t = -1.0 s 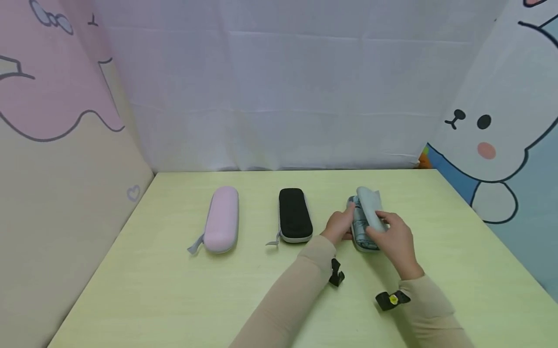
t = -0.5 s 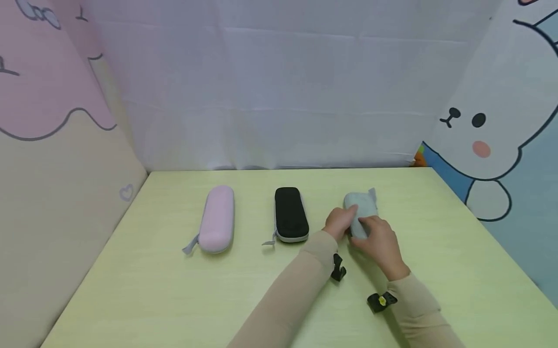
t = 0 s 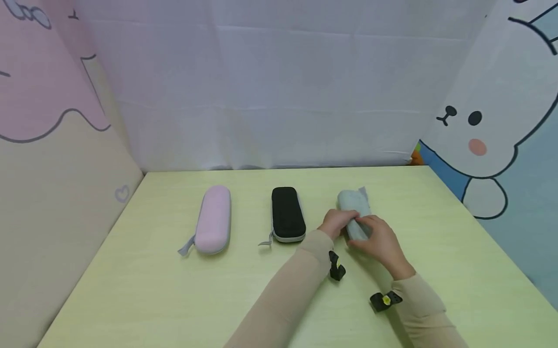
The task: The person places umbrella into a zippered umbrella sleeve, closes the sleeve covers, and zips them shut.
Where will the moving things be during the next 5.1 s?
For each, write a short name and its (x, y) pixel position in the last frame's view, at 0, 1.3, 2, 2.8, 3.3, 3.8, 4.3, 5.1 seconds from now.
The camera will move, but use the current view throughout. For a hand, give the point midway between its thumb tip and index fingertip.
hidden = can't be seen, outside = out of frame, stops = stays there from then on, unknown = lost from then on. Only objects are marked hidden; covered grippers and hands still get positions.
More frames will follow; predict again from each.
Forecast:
pale green zippered umbrella case: (355, 216) (344, 216) (342, 217) (340, 209) (336, 204) (331, 199) (325, 195) (319, 192)
left hand: (352, 215) (342, 210) (338, 210) (335, 203) (330, 198) (323, 194) (317, 190) (309, 187)
right hand: (352, 230) (364, 201) (364, 201) (364, 208) (364, 212) (362, 215) (358, 217) (343, 221)

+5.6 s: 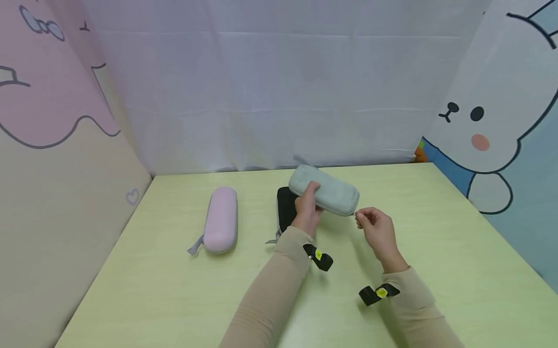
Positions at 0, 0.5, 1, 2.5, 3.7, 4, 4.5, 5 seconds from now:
pale green zippered umbrella case: (323, 190) (330, 188) (329, 187) (348, 192) (347, 191) (350, 192) (355, 196) (356, 203)
left hand: (314, 186) (320, 186) (318, 186) (327, 192) (330, 193) (336, 195) (336, 194) (351, 209)
right hand: (356, 215) (370, 204) (363, 205) (384, 199) (365, 202) (367, 202) (373, 201) (377, 198)

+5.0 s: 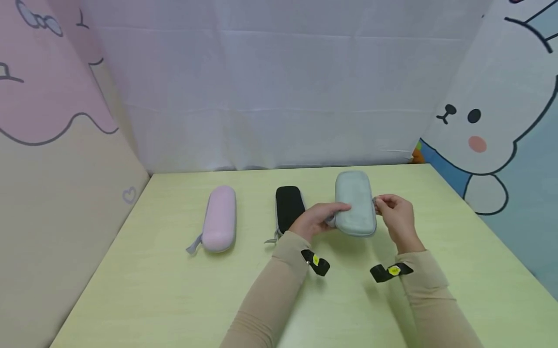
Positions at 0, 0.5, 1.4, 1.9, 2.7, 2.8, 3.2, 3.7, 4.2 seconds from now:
pale green zippered umbrella case: (355, 203) (348, 199) (337, 190) (332, 193) (328, 191) (327, 190) (323, 190) (319, 190) (330, 186)
left hand: (349, 209) (342, 205) (335, 195) (331, 197) (328, 193) (328, 192) (324, 191) (322, 191) (330, 189)
right hand: (376, 199) (372, 202) (370, 203) (368, 203) (368, 203) (367, 203) (362, 204) (352, 208) (352, 211)

